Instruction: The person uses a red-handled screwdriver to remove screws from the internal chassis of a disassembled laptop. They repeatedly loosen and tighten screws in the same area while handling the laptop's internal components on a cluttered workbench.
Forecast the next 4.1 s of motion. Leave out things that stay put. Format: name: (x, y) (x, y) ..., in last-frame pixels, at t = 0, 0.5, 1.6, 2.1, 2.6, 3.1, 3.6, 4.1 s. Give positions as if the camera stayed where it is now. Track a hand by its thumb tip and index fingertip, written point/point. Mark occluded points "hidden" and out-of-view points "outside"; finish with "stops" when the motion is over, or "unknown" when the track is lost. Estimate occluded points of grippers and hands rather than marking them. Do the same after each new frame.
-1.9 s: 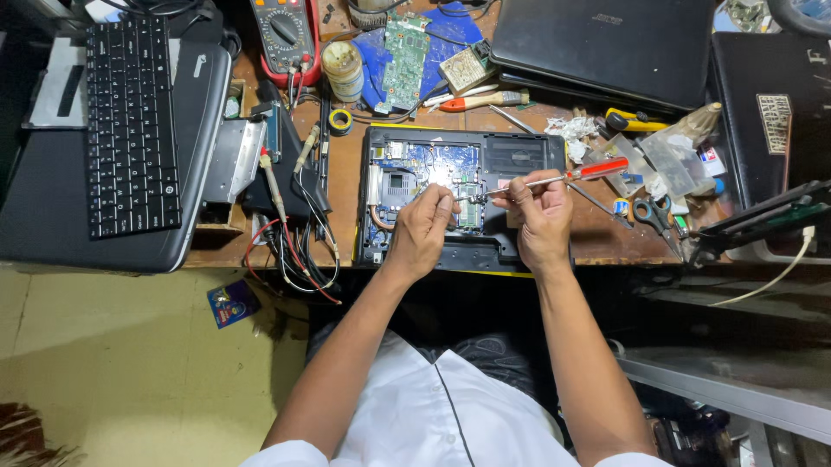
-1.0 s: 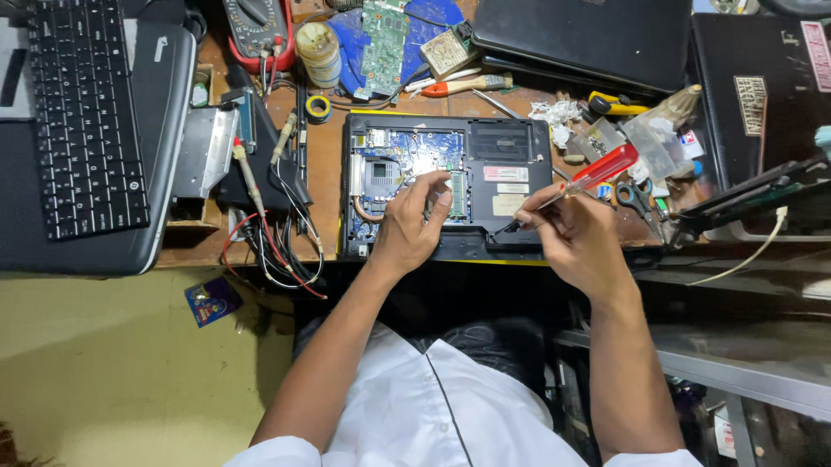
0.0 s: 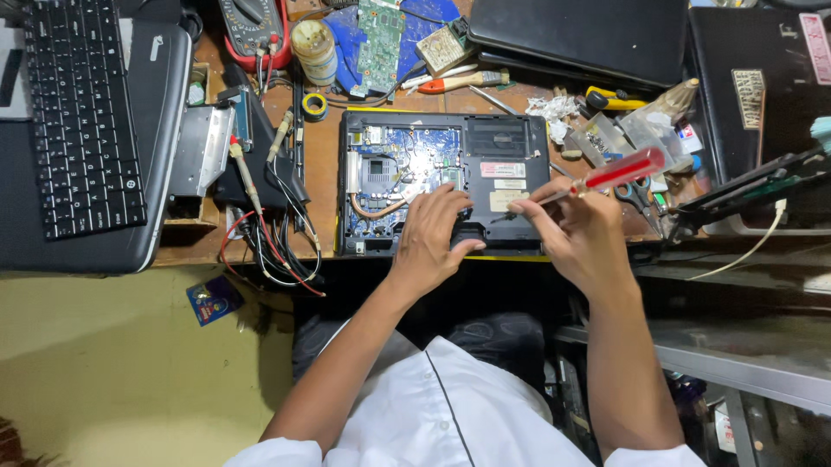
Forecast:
red-handled screwdriver: (580, 188) (515, 181) (493, 168) (511, 172) (526, 196) (589, 174) (533, 180) (530, 181)
left hand: (486, 244)/(469, 205) (482, 240)/(466, 198) (481, 198)/(483, 206) (483, 200)/(496, 208) (483, 216)/(493, 225) (480, 223)/(491, 216) (448, 209)/(447, 191) (445, 210)/(442, 200)
right hand: (517, 204)/(528, 207) (479, 198)/(490, 201) (476, 170)/(497, 155) (505, 171)/(517, 150) (507, 165)/(529, 176) (576, 164)/(550, 164) (485, 184)/(478, 185) (485, 185)/(477, 188)

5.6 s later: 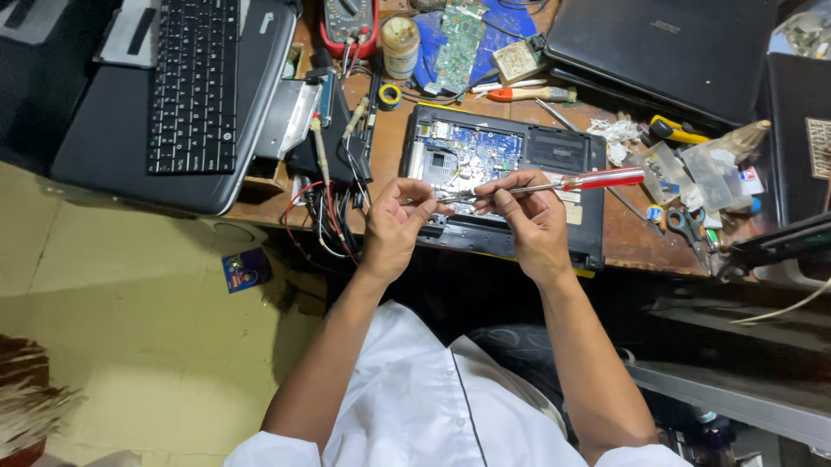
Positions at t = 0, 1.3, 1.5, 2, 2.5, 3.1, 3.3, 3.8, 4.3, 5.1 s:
red-handled screwdriver: (553, 185) (530, 174) (520, 172) (502, 179) (513, 166) (511, 168) (514, 169) (539, 173) (528, 177) (529, 178)
left hand: (434, 200)/(430, 191) (442, 206)/(448, 191) (444, 205)/(449, 190) (488, 209)/(483, 204) (491, 200)/(496, 195) (491, 196)/(501, 206) (490, 195)/(501, 208) (491, 213)/(499, 192) (457, 205)/(455, 180) (457, 197)/(457, 191)
right hand: (502, 190)/(504, 185) (499, 198)/(488, 198) (497, 195)/(487, 193) (482, 206)/(491, 208) (495, 161)/(496, 142) (499, 166)/(497, 145) (492, 158)/(509, 152) (524, 158)/(546, 153) (489, 177)/(488, 177) (489, 180)/(489, 180)

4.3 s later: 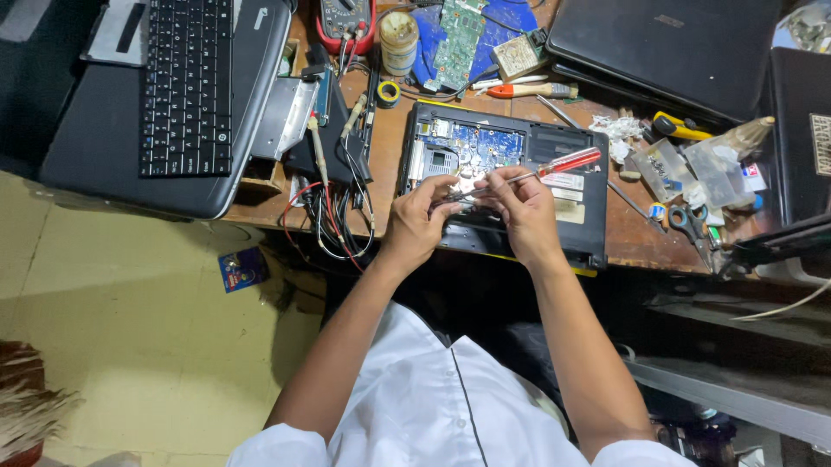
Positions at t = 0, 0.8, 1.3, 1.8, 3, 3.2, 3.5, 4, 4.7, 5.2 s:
red-handled screwdriver: (532, 175) (533, 176) (536, 178) (534, 182) (556, 178) (534, 179) (482, 185) (469, 180) stops
left hand: (460, 204)/(457, 179) (460, 197)/(461, 191) (458, 195)/(456, 194) (441, 178)/(440, 178) (436, 181)/(445, 197) (419, 176)/(435, 159) (430, 197)/(442, 188) (455, 203)/(460, 210) (446, 210)/(455, 221) (441, 203)/(460, 212)
right hand: (493, 175)/(491, 175) (493, 178)/(492, 178) (488, 181)/(486, 181) (486, 178)/(485, 178) (503, 176)/(502, 178) (472, 197)/(475, 196) (461, 204)/(460, 207) (447, 203)/(440, 150) (453, 194)/(453, 134) (445, 190)/(460, 163)

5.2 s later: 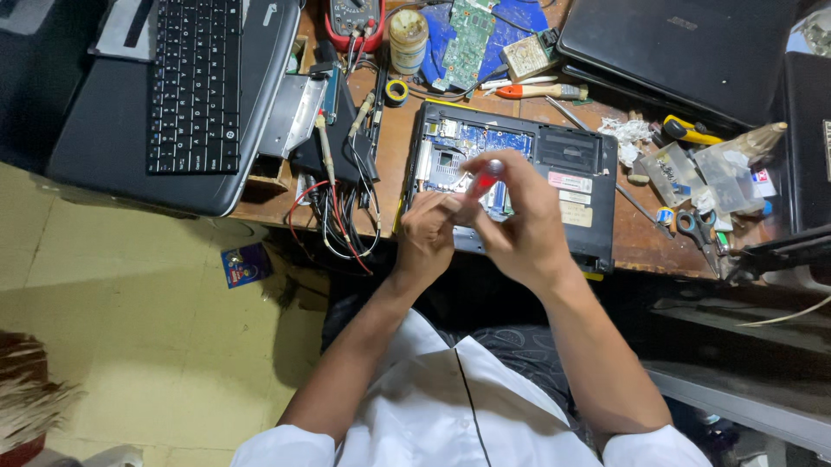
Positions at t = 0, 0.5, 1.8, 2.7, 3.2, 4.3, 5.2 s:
red-handled screwdriver: (478, 189) (480, 191) (438, 148) (525, 151) (526, 162) stops
black laptop with exposed motherboard: (512, 187) (512, 187) (512, 187) (506, 190) (505, 198) (531, 183) (531, 183)
silver optical drive: (292, 117) (292, 117) (292, 117) (292, 117) (292, 117) (504, 165) (598, 196)
left hand: (446, 207)/(465, 217) (462, 207)/(469, 210) (461, 192)/(471, 195) (440, 177)/(434, 167) (408, 178)/(410, 175) (458, 175)/(451, 174) (457, 191)/(454, 177)
right hand: (451, 197)/(467, 170) (462, 192)/(485, 170) (453, 198)/(458, 164) (532, 181)/(545, 175) (332, 98)/(345, 101) (529, 210)/(556, 174) (643, 215)/(654, 190)

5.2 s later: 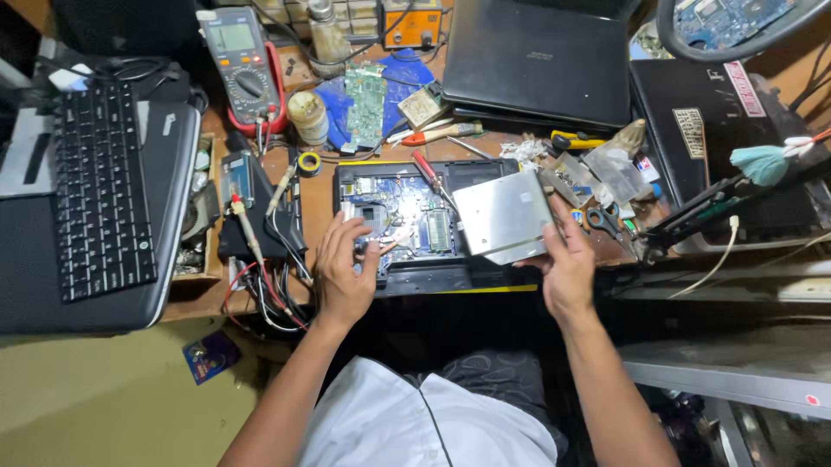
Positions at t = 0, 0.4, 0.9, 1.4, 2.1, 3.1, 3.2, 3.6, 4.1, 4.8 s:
silver optical drive: (505, 217) (576, 233) (565, 237) (562, 228) (550, 245) hidden hidden hidden hidden hidden
left hand: (377, 243)/(371, 231) (374, 241)/(362, 225) (375, 241)/(364, 226) (377, 242)/(365, 226) (350, 242)/(342, 211) (348, 242)/(343, 212) (347, 242)/(343, 211) (352, 247)/(349, 214) (363, 256)/(353, 229) (344, 261)/(347, 229)
right hand: (547, 224)/(552, 200) (610, 252)/(621, 233) (600, 252)/(608, 233) (597, 241)/(602, 222) (576, 253)/(584, 243) (524, 239)/(524, 229) (525, 240)/(524, 230) (522, 237)/(523, 236) (520, 227)/(523, 218) (539, 248)/(538, 240)

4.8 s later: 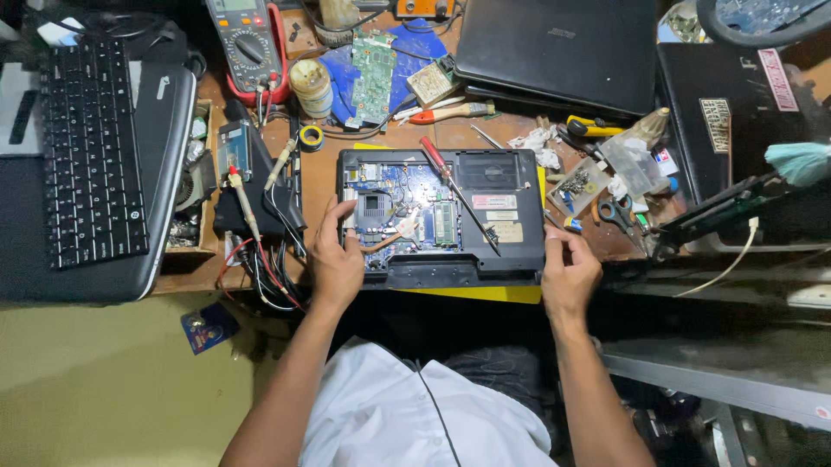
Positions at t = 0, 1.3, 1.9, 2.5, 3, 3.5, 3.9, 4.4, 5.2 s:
red-handled screwdriver: (453, 188) (453, 188) (453, 188) (453, 188) (442, 184) (514, 148) (509, 166) (501, 173) (501, 176)
black laptop with exposed motherboard: (440, 218) (423, 204) (428, 216) stops
thin metal pry tool: (552, 218) (552, 218) (552, 218) (547, 169) (553, 205) stops
left hand: (348, 237)/(352, 204) (335, 174)/(319, 176) (342, 181)/(327, 178) (343, 181)/(330, 179) (347, 184)/(328, 175) (382, 207)/(373, 192) (445, 211)/(439, 182) (434, 205)/(428, 187) (428, 204)/(425, 190)
right hand: (550, 234)/(549, 226) (500, 270)/(524, 215) (540, 211)/(538, 203) (547, 176)/(562, 177) (455, 204)/(473, 207) (501, 161)/(496, 169) (478, 174)/(480, 175) (467, 185)/(469, 180) (466, 191)/(467, 184)

